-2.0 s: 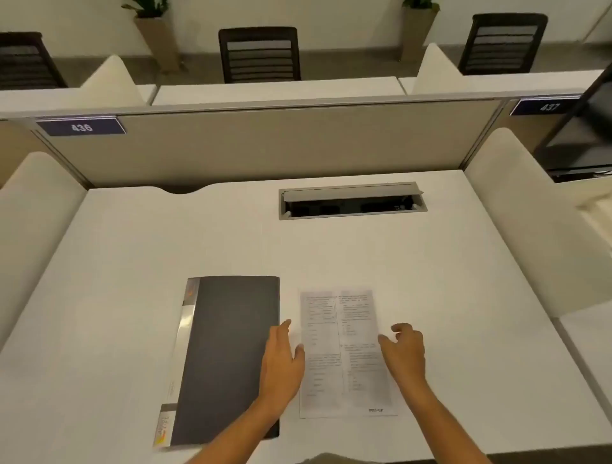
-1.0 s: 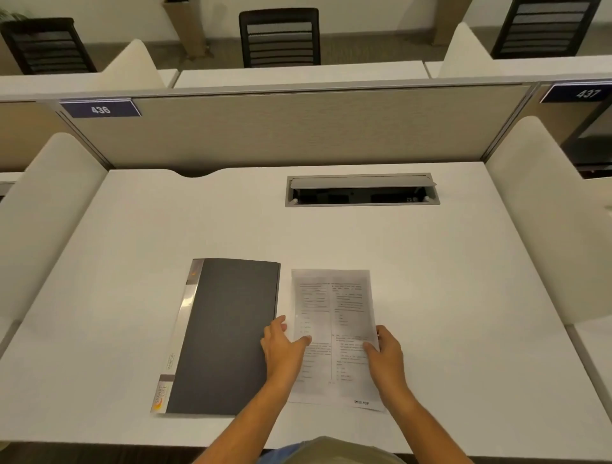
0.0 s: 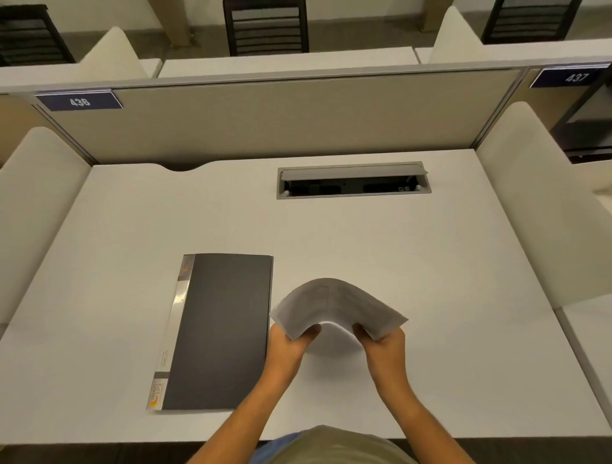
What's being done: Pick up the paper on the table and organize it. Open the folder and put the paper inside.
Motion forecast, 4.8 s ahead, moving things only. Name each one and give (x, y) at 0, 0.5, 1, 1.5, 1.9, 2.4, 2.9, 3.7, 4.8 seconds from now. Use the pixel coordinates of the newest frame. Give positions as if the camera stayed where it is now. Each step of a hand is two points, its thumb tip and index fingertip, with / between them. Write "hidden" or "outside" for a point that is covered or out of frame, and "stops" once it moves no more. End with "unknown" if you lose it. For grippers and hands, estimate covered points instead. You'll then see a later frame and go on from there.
printed white paper sheets: (333, 308) (338, 302) (331, 300) (328, 328) (314, 330) (237, 331) (217, 320) (224, 316) (221, 317)
dark gray clip folder: (215, 328) (215, 328) (215, 328) (217, 324) (192, 327) (146, 331) (140, 333) (157, 324) (165, 325)
left hand: (320, 323)/(306, 307) (311, 318)/(309, 309) (250, 347)/(247, 318) (207, 407)/(211, 356) (155, 389)/(149, 358) (88, 383)/(70, 380) outside (32, 378)/(27, 361) (40, 381)/(35, 364)
right hand: (356, 325)/(358, 315) (355, 318)/(355, 313) (364, 313)/(361, 304) (355, 347)/(356, 337) (340, 350)/(341, 340) (265, 339)/(263, 329) (245, 328)/(242, 318) (251, 325)/(250, 315) (239, 314)/(254, 305)

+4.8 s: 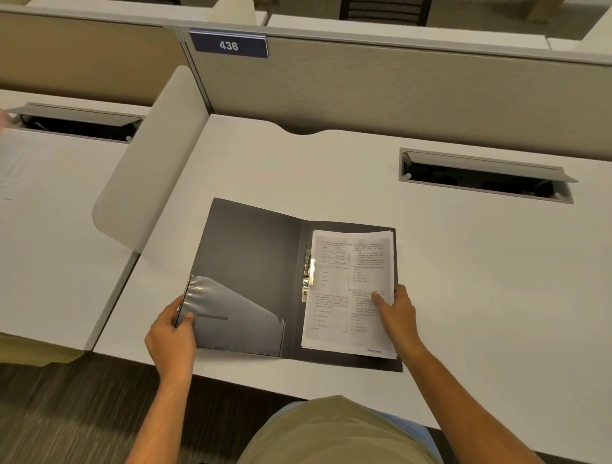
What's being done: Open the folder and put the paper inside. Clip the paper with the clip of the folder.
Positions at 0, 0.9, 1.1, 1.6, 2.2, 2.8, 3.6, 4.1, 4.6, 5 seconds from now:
left hand: (188, 315)/(182, 298) (319, 351)/(304, 318) (315, 348)/(303, 328) (315, 346)/(302, 331) (315, 347)/(306, 327) (298, 249)/(301, 235) (299, 297)/(299, 292) (311, 319)/(307, 295) (308, 312)/(304, 296) (203, 275)/(183, 262)
right hand: (373, 292)/(383, 286) (386, 287)/(387, 287) (388, 287)/(388, 285) (391, 287)/(389, 284) stops

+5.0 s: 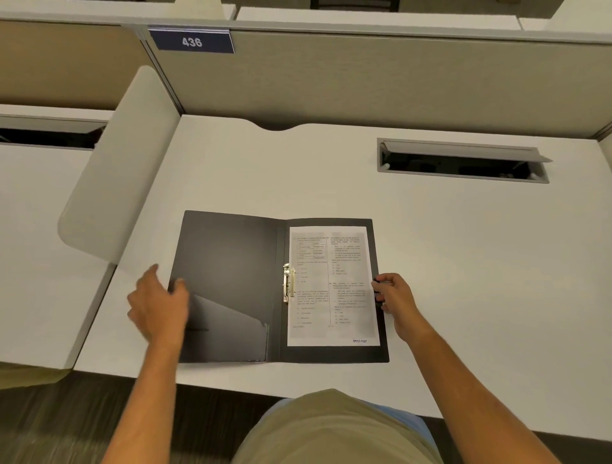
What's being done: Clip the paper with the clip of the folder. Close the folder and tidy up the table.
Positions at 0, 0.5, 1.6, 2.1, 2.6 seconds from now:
dark gray clip folder: (276, 287) (274, 286) (333, 294) (330, 280) (333, 223)
left hand: (181, 283)/(159, 271) (164, 255)/(165, 252) (316, 316)/(294, 280) (317, 301)/(293, 261) (321, 232)/(298, 194)
right hand: (374, 284)/(376, 282) (375, 285)/(374, 284) (369, 304)/(378, 286) (336, 313)/(345, 276) (336, 242)/(345, 214)

